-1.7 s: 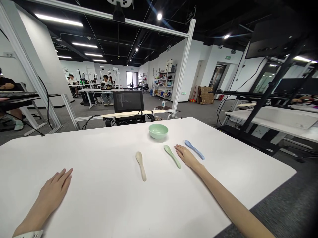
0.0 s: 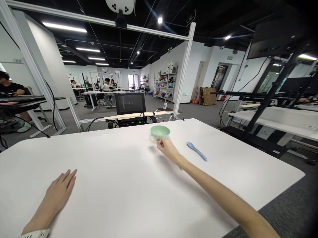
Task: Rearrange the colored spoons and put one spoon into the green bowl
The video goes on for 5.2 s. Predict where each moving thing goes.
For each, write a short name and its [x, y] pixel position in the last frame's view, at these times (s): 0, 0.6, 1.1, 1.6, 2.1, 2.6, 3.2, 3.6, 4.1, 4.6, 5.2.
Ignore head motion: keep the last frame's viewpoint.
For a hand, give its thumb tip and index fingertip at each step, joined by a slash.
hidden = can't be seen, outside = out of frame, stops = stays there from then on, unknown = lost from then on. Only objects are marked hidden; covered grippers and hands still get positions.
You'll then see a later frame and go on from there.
beige spoon: [157, 142] [161, 134] [164, 135] [164, 135] [164, 135] [162, 135] [161, 131] [153, 150] [197, 141] [195, 144] [160, 154]
blue spoon: [197, 151] [197, 151] [197, 151] [197, 151] [197, 151] [197, 151] [197, 151] [197, 151] [197, 151] [192, 147] [156, 158]
left hand: [73, 178]/[74, 171] [73, 179]/[74, 171] [72, 178]/[74, 171] [72, 178]/[73, 172] [72, 179]/[73, 172] [73, 179]/[74, 171] [73, 180]/[74, 172] [73, 179]/[75, 171] [85, 173]/[89, 165] [126, 166]/[130, 162] [157, 153]/[159, 165]
right hand: [159, 145]/[156, 144] [164, 132]/[163, 135] [173, 138]/[170, 136] [177, 152]/[173, 150] [177, 147]/[173, 144] [164, 133]/[163, 134] [162, 132]/[160, 131] [156, 152]/[152, 148] [195, 145]/[194, 145] [190, 148]/[191, 149] [156, 162]/[158, 163]

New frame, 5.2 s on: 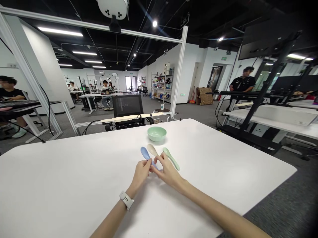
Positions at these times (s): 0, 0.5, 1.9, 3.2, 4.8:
beige spoon: [156, 155] [190, 148] stops
blue spoon: [149, 159] [146, 170] stops
left hand: [153, 155]/[156, 167] [143, 163]/[145, 174] [143, 166]/[141, 172] [141, 165]/[142, 171] unknown
right hand: [153, 164]/[155, 165] [191, 147]/[188, 142] [191, 149]/[192, 150] [191, 149]/[193, 150] [193, 150]/[193, 149]

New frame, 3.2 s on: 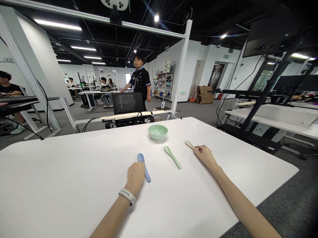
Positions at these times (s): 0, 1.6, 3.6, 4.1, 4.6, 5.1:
beige spoon: [193, 148] [193, 148] [193, 148] [171, 131] [159, 134] [161, 134]
right hand: [192, 147]/[194, 149] [194, 149]/[194, 148] [193, 149]/[194, 151] [172, 132]/[172, 133] [159, 133]/[160, 134] [173, 137]/[171, 134]

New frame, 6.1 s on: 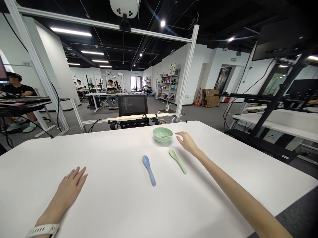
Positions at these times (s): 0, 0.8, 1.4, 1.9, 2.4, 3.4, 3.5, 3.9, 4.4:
beige spoon: [166, 137] [176, 132] [198, 152] stops
blue spoon: [150, 170] [150, 170] [150, 170] [150, 170] [150, 170] [149, 169] [149, 169] [162, 169] [168, 160]
green spoon: [178, 161] [178, 161] [178, 161] [178, 161] [178, 161] [136, 168] [136, 171] [145, 171] [146, 172]
left hand: [84, 177]/[84, 168] [85, 177]/[84, 168] [85, 177]/[84, 169] [85, 177]/[84, 169] [85, 177]/[84, 169] [139, 160]/[134, 172] [139, 161]/[135, 173] [147, 167]/[142, 171] [142, 166]/[143, 173]
right hand: [177, 137]/[174, 135] [178, 132]/[176, 134] [199, 153]/[200, 155] [199, 152]/[200, 155] [196, 152]/[198, 151] [147, 167]/[149, 165] [150, 169]/[150, 166] [159, 164]/[160, 164] [171, 163]/[167, 163]

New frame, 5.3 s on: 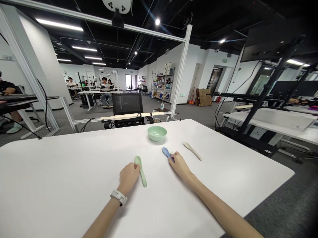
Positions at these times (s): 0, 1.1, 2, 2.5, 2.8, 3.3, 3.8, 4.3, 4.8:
beige spoon: [192, 151] [192, 151] [192, 151] [192, 151] [192, 151] [192, 151] [191, 149] [173, 135] [159, 135]
left hand: [137, 165]/[138, 173] [143, 168]/[138, 170] [137, 162]/[137, 171] [84, 174]/[84, 169] [72, 180]/[75, 173] stops
right hand: [170, 157]/[169, 161] [170, 157]/[170, 161] [169, 156]/[169, 161] [176, 150]/[172, 147] [174, 152]/[171, 150] [175, 152]/[171, 149] [189, 149]/[188, 148] [173, 135]/[172, 135] [159, 135]/[159, 135]

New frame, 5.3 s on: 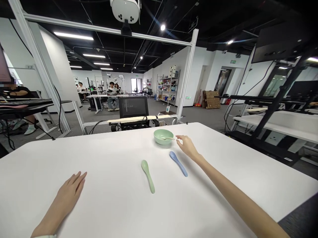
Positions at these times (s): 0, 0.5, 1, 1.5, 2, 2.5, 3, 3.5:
beige spoon: [167, 139] [167, 139] [167, 139] [167, 139] [164, 137] [139, 144] [133, 159] [138, 178]
left hand: [82, 181]/[85, 174] [82, 181]/[84, 174] [82, 182]/[84, 174] [83, 181]/[85, 174] [83, 181]/[85, 174] [114, 161]/[118, 159] [134, 159]/[134, 162] [140, 168]/[139, 170]
right hand: [177, 140]/[174, 137] [182, 156]/[178, 155] [182, 157]/[179, 154] [170, 137]/[169, 136] [166, 136]/[165, 137] [140, 145]/[137, 144] [133, 163]/[131, 160] [149, 173]/[145, 168]

